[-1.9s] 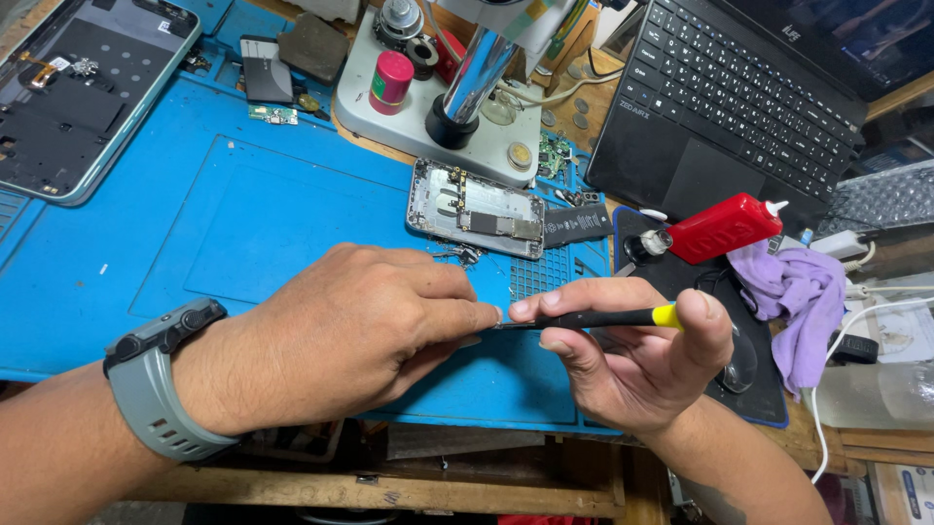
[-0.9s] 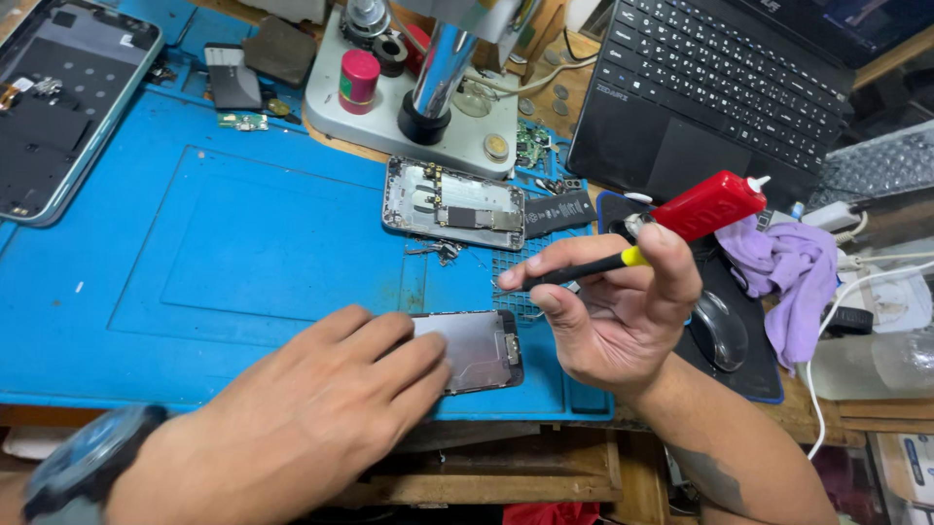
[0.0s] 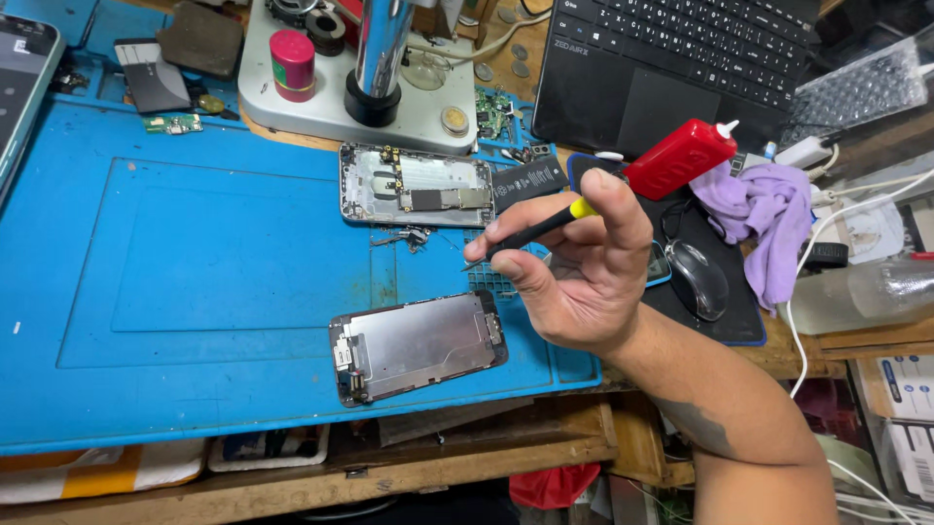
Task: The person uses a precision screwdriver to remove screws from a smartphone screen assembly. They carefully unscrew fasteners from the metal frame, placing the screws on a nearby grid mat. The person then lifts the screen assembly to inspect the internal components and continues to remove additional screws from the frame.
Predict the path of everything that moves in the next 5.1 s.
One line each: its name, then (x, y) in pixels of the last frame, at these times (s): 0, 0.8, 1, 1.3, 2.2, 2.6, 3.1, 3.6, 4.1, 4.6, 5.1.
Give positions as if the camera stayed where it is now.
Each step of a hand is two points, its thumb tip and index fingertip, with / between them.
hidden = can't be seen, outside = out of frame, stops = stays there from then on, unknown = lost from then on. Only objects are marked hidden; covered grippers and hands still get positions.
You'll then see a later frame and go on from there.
black and yellow precision screwdriver: (534, 232) (522, 246) (518, 247) (525, 257) (531, 258) (532, 258) (548, 225) (551, 244) (519, 231) (520, 246) (517, 243)
smartphone screen assembly: (419, 349) (419, 349) (419, 349) (419, 349) (419, 349) (419, 349) (418, 333) (423, 282) (414, 277) stops
left hand: (324, 475)/(356, 392) (323, 436)/(336, 340) (336, 424)/(345, 330) (343, 419)/(349, 323) (366, 437)/(365, 331) (382, 427)/(377, 318) (384, 389)/(376, 339) (420, 309)/(408, 284) (415, 302)/(443, 276) (418, 299)/(449, 274) (417, 299)/(451, 272)
right hand: (505, 265)/(595, 183) (498, 274)/(589, 188) (499, 277)/(589, 193) (497, 285)/(589, 203) (502, 289)/(595, 211) (502, 288)/(600, 209) (516, 256)/(627, 160) (511, 273)/(622, 189) (485, 262)/(606, 161) (480, 278)/(590, 200) (478, 277)/(584, 204)

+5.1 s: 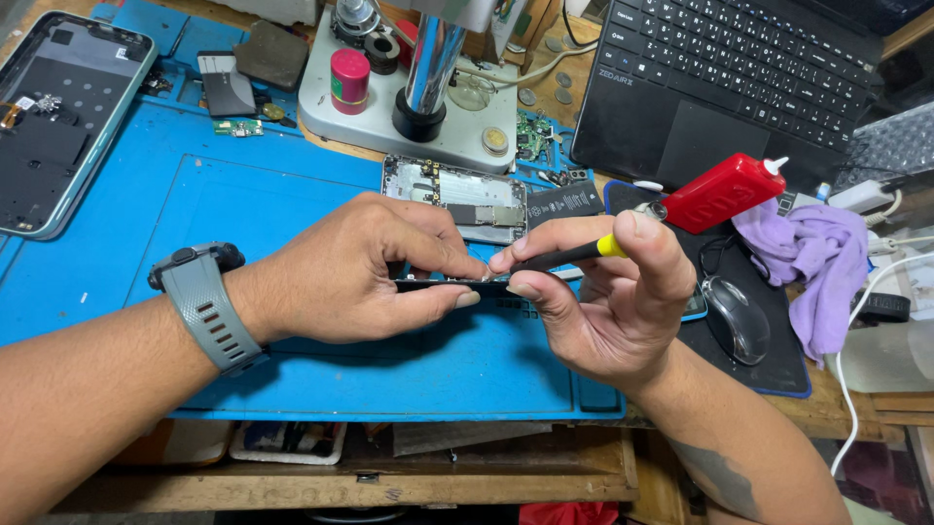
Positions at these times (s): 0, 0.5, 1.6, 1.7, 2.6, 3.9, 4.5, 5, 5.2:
black and yellow precision screwdriver: (560, 258) (554, 260) (554, 266) (556, 256) (551, 255) (538, 192) (525, 193) (574, 184) (573, 246)
smartphone screen assembly: (458, 284) (458, 285) (457, 286) (457, 286) (455, 288) (460, 322) (458, 319) (470, 306) (468, 298)
left hand: (456, 307)/(491, 284) (454, 306)/(490, 283) (456, 310)/(485, 289) (455, 309)/(484, 288) (457, 309)/(487, 287) (393, 347)/(392, 319) (396, 344)/(398, 315) (421, 325)/(420, 303) (435, 319)/(433, 288)
right hand: (517, 289)/(631, 223) (516, 289)/(625, 228) (512, 290)/(615, 232) (521, 288)/(622, 229) (517, 287)/(629, 211) (529, 207)/(531, 173) (527, 200)/(524, 176) (559, 200)/(570, 177) (551, 258)/(618, 202)

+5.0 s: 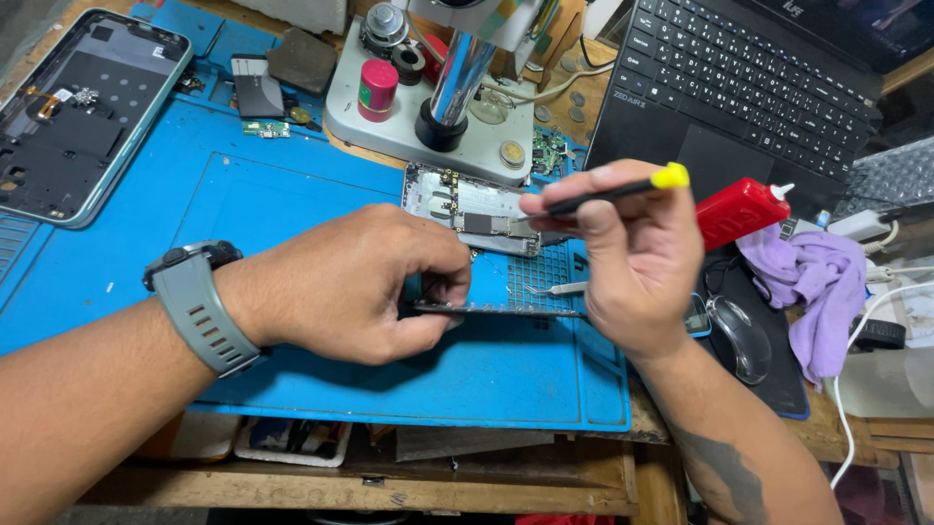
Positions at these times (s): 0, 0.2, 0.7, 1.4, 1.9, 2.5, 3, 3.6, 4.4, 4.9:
black and yellow precision screwdriver: (601, 197) (602, 257) (569, 314) (550, 317) (546, 320) (533, 312) (530, 307) (530, 312) (532, 303) (631, 267)
smartphone screen assembly: (493, 311) (492, 302) (484, 304) (475, 309) (473, 310) (472, 307) (473, 310) (473, 308) (472, 310) (490, 325)
left hand: (445, 327)/(444, 305) (459, 321)/(457, 291) (473, 326)/(452, 297) (470, 331)/(458, 304) (471, 332)/(455, 306) (463, 329)/(451, 303) (463, 329)/(457, 304) (464, 329)/(451, 305) (464, 330)/(456, 305) (452, 349)/(434, 320)
right hand: (586, 212)/(598, 190) (579, 267)/(650, 215) (539, 315)/(633, 295) (523, 326)/(604, 296) (523, 326)/(568, 308) (502, 327)/(566, 293) (502, 336)/(595, 287) (504, 329)/(601, 288) (501, 324)/(616, 272) (575, 281)/(753, 223)

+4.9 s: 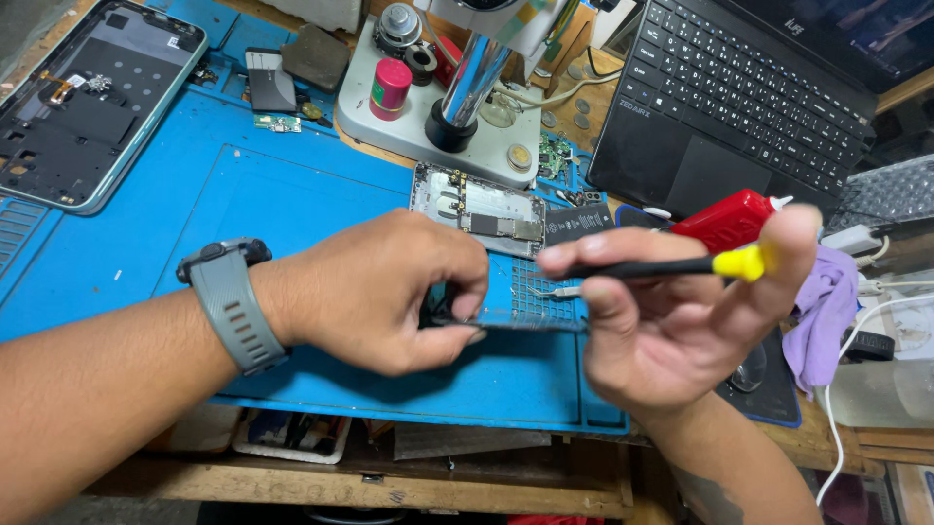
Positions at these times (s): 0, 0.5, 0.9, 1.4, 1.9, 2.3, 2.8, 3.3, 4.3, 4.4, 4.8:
black and yellow precision screwdriver: (651, 268) (551, 198) (547, 199) (555, 198) (568, 202) (664, 273) (591, 324) (571, 286) (645, 265) (639, 271) (625, 277)
smartphone screen assembly: (505, 322) (503, 355) (507, 357) (505, 353) (513, 351) (501, 268) (496, 269) (510, 275) (497, 279) stops
left hand: (466, 345)/(450, 315) (426, 409)/(457, 373) (433, 406)/(453, 373) (437, 393)/(449, 359) (450, 385)/(460, 357) (480, 247)/(478, 238) (477, 211)/(472, 224) (486, 293)/(493, 269) (490, 296)/(468, 277) (492, 299)/(465, 279) (492, 302)/(461, 281)
right hand: (592, 281)/(777, 229) (540, 211)/(549, 173) (542, 200)/(545, 180) (552, 197)/(552, 183) (569, 203)/(567, 192) (582, 354)/(609, 234) (551, 293)/(551, 263) (518, 291)/(521, 270) (621, 281)/(730, 217) (610, 288)/(727, 226) (594, 294)/(698, 241)

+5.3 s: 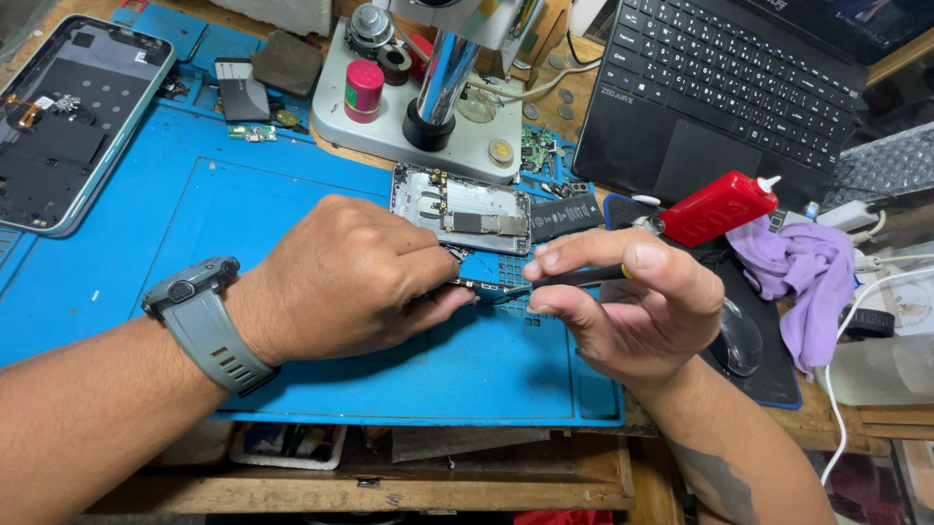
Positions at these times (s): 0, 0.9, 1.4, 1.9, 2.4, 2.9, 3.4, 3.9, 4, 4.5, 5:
black and yellow precision screwdriver: (575, 279) (570, 269) (570, 273) (568, 271) (568, 270) (567, 269) (564, 275) (566, 269) (566, 269) (574, 263) (594, 206)
smartphone screen assembly: (467, 284) (466, 281) (463, 281) (462, 280) (463, 280) (462, 279) (460, 280) (459, 280) (459, 280) (459, 280) (460, 318)
left hand: (462, 305)/(427, 288) (462, 301)/(429, 284) (462, 300)/(422, 285) (461, 299)/(423, 286) (460, 300)/(421, 287) (460, 299)/(418, 288) (459, 299)/(418, 287) (459, 299)/(417, 287) (459, 300)/(419, 287) (458, 298)/(423, 285) (429, 337)/(414, 318)
right hand: (540, 304)/(631, 245) (551, 291)/(629, 226) (553, 286)/(627, 233) (546, 287)/(627, 233) (549, 291)/(631, 231) (544, 291)/(635, 223) (538, 296)/(635, 229) (540, 293)/(634, 224) (542, 293)/(635, 223) (544, 289)/(656, 202) (570, 229)/(633, 159)

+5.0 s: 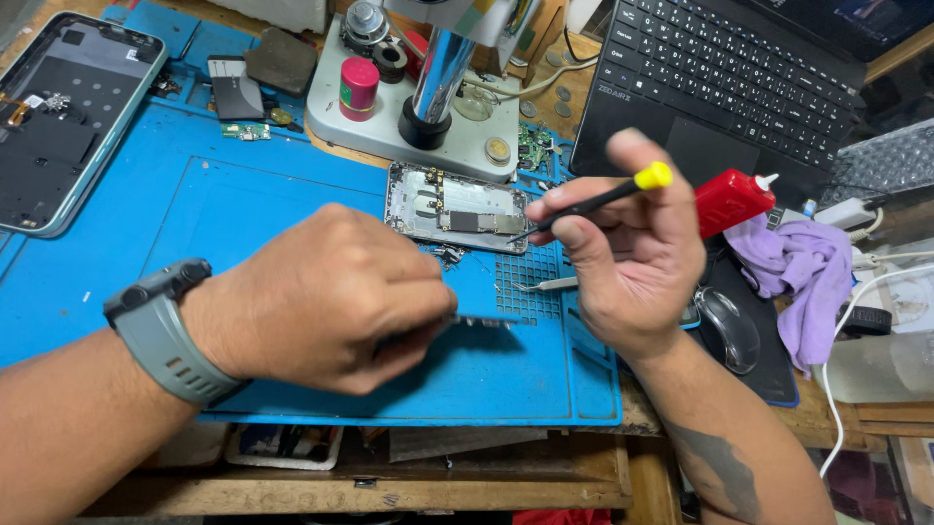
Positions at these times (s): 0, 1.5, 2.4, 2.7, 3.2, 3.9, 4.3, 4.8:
black and yellow precision screwdriver: (590, 206) (511, 218) (572, 225) (571, 275) (565, 284) (565, 287) (557, 296) (547, 296)
smartphone screen assembly: (455, 319) (447, 339) (452, 302) stops
left hand: (424, 339)/(409, 321) (417, 358)/(411, 332) (432, 324)/(427, 299) (445, 316)/(433, 296) stops
right hand: (566, 229)/(628, 158) (512, 226)/(511, 204) (562, 237)/(578, 212) (553, 295)/(649, 225) (541, 306)/(630, 252) (542, 304)/(631, 259) (525, 323)/(621, 275) (520, 327)/(609, 274)

